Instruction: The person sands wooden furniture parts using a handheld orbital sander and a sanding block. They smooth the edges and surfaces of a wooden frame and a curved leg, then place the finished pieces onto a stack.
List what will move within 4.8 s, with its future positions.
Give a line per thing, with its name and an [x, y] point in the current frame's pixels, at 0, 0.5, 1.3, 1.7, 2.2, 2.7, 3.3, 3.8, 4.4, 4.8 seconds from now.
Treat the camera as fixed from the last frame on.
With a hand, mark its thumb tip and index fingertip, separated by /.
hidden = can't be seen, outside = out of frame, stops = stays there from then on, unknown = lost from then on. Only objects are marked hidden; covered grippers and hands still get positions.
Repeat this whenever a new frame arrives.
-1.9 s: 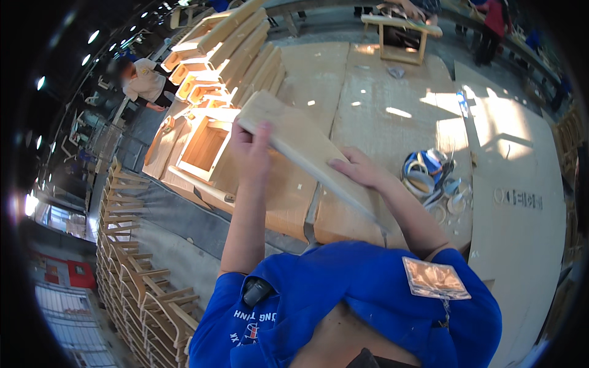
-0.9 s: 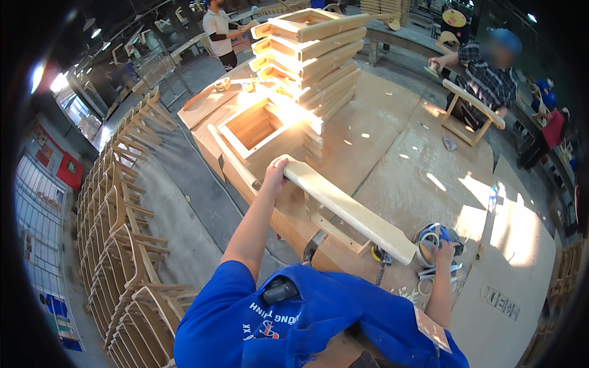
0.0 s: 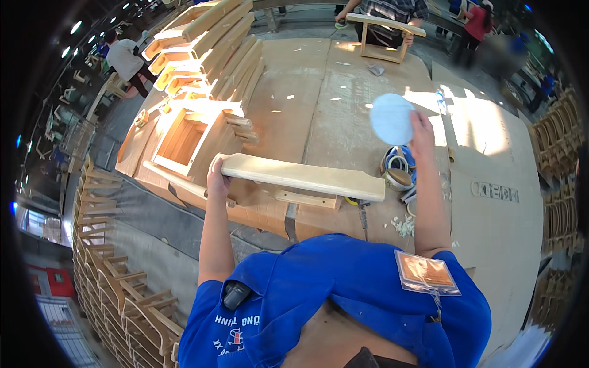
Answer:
wooden armrest frame: [304, 179] [298, 179] [296, 175] [294, 183] [288, 189] [296, 189] [303, 181] stops
round sanding disc: [392, 119] [301, 174] [256, 165] [266, 172] [284, 178] [271, 173] [238, 168] [248, 169] [264, 172] [281, 172]
left hand: [221, 159]/[224, 154] [230, 162]/[230, 155] [232, 157]/[236, 151] [222, 162]/[238, 156] [222, 167]/[233, 162] [219, 166]/[234, 155] [233, 167]/[243, 157] [236, 165]/[246, 157] [231, 167]/[240, 158] [229, 166]/[240, 159]
right hand: [415, 116]/[411, 114] [296, 201]/[282, 186] [255, 186]/[243, 173] [268, 193]/[253, 180] [285, 200]/[271, 185] [265, 194]/[254, 180] [239, 188]/[227, 176] [242, 188]/[230, 176] [258, 192]/[245, 178] [275, 194]/[263, 181]

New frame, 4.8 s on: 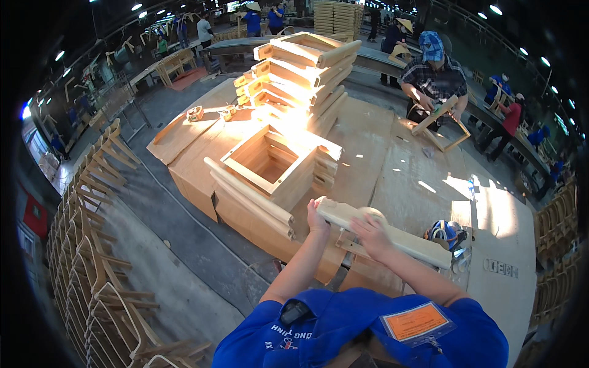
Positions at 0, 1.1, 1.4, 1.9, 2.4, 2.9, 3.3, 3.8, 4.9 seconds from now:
wooden armrest frame: [382, 235] [376, 237] [385, 238] [381, 241] [382, 246] [380, 220] [394, 227] stops
round sanding disc: [370, 221] [394, 231] [370, 223] [402, 241] [409, 250] [426, 218] [442, 215] [439, 220] [450, 221]
left hand: [311, 200]/[324, 197] [327, 200]/[323, 201] [322, 196]/[316, 197] [369, 221]/[360, 212] [368, 250]/[376, 229] [369, 232]/[365, 209] [376, 242]/[371, 221] stops
right hand: [357, 239]/[351, 224] [383, 246]/[381, 231] [359, 243]/[353, 228] [389, 256]/[388, 240] [394, 263]/[396, 247] [408, 230]/[408, 215] [432, 219]/[436, 210] [427, 225]/[431, 219] [434, 232]/[435, 221]

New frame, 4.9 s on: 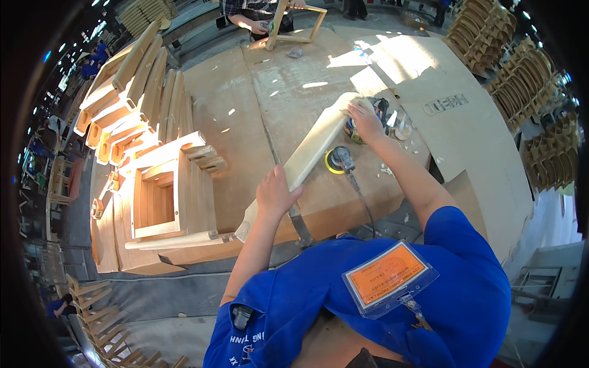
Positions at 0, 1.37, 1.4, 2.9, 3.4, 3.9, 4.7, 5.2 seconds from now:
wooden armrest frame: [306, 156] [301, 155] [300, 154] [278, 154] [274, 162] [280, 162] [275, 171] [275, 169]
round sanding disc: [356, 105] [343, 109] [335, 113] [303, 122] [318, 104] [255, 198] [278, 158] [291, 152]
left hand: [299, 189]/[279, 172] [297, 183]/[276, 165] [296, 183]/[275, 165] [265, 170]/[254, 158] [248, 179]/[246, 176] [221, 177]/[245, 182] [210, 179]/[243, 175] [210, 176]/[239, 171]
right hand: [348, 126]/[341, 116] [338, 125]/[332, 114] [331, 133]/[325, 121] [302, 139]/[299, 129] [325, 118]/[316, 109] [272, 204]/[252, 203] [284, 178]/[266, 175] [290, 172]/[270, 168]

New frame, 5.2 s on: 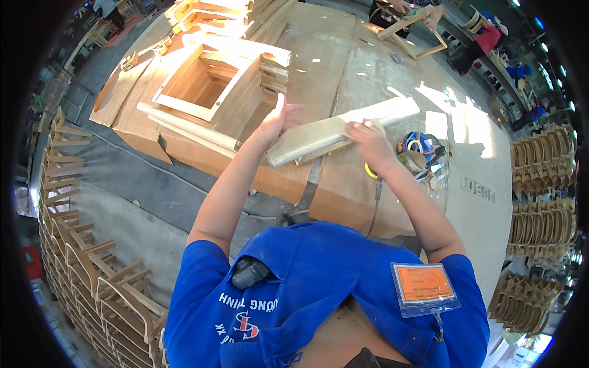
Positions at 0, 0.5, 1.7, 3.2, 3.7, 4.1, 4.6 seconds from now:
round sanding disc: [363, 129] [340, 137] [392, 119] [363, 131] [334, 144] [356, 123] [298, 142]
left hand: [280, 94]/[303, 110] [286, 94]/[306, 111] [315, 144]/[305, 127] [291, 107]/[303, 117] [297, 100]/[308, 109] [292, 152]/[280, 117] [295, 163]/[277, 138]
right hand: [348, 144]/[335, 128] [335, 157]/[319, 139] [378, 126]/[374, 114] [353, 144]/[347, 130] [330, 162]/[319, 144] [357, 141]/[347, 128] [308, 160]/[290, 152]

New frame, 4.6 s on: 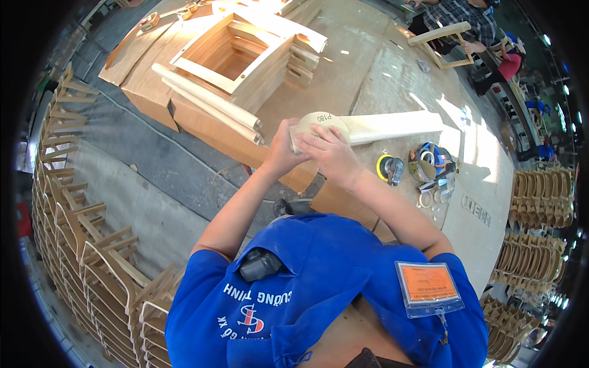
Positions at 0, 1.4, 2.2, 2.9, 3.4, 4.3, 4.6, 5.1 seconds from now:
wooden armrest frame: [364, 129] [369, 125] [365, 131] [368, 125] [368, 125] [365, 121] [371, 125] [360, 111]
round sanding disc: [322, 132] [347, 132] [386, 138] [352, 142] [367, 137] [373, 118] [332, 131] [370, 105]
left hand: [314, 152]/[299, 124] [318, 152]/[302, 124] [318, 156]/[301, 129] [316, 151]/[299, 125] [314, 152]/[298, 127] [312, 147]/[299, 120] [307, 154]/[303, 129] [312, 111]/[311, 104]
right hand: [329, 152]/[312, 140] [327, 153]/[313, 138] [369, 150]/[359, 134] [353, 150]/[346, 140] [369, 149]/[363, 139] [369, 135]/[367, 120] [331, 153]/[323, 137] [359, 117]/[367, 106]

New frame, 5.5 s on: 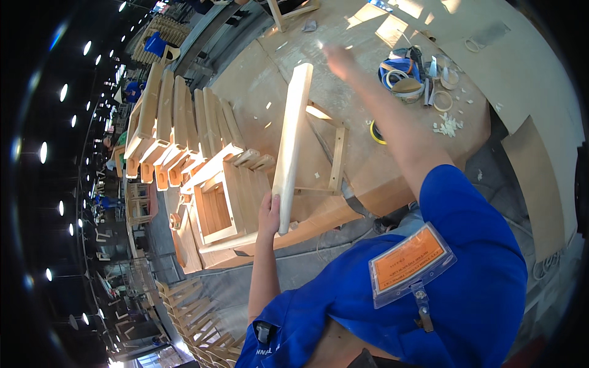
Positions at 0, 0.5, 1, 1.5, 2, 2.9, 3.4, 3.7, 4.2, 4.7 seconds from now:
wooden armrest frame: [302, 147] [298, 152] [310, 167] [328, 171] [334, 167] [345, 171] [324, 164] [322, 146] [318, 112] [298, 123]
round sanding disc: [324, 50] [334, 149] [300, 192] [396, 128] [414, 108] [374, 110] [352, 90] [355, 74] [359, 41] [410, 56]
left hand: [276, 195]/[279, 193] [281, 195]/[270, 185] [293, 205]/[283, 192] [310, 222]/[308, 216] [313, 227]/[327, 220] [330, 223]/[334, 218] [288, 222]/[288, 207] [275, 199]/[271, 192] [247, 135]/[253, 135] [211, 153]/[218, 154]
right hand: [319, 48]/[320, 52] [341, 145]/[343, 156] [308, 184]/[306, 181] [409, 129]/[402, 125] [427, 107]/[421, 100] [383, 113]/[375, 114] [360, 95]/[358, 99] [359, 76]/[355, 83] [367, 46]/[368, 49] [417, 58]/[413, 49]

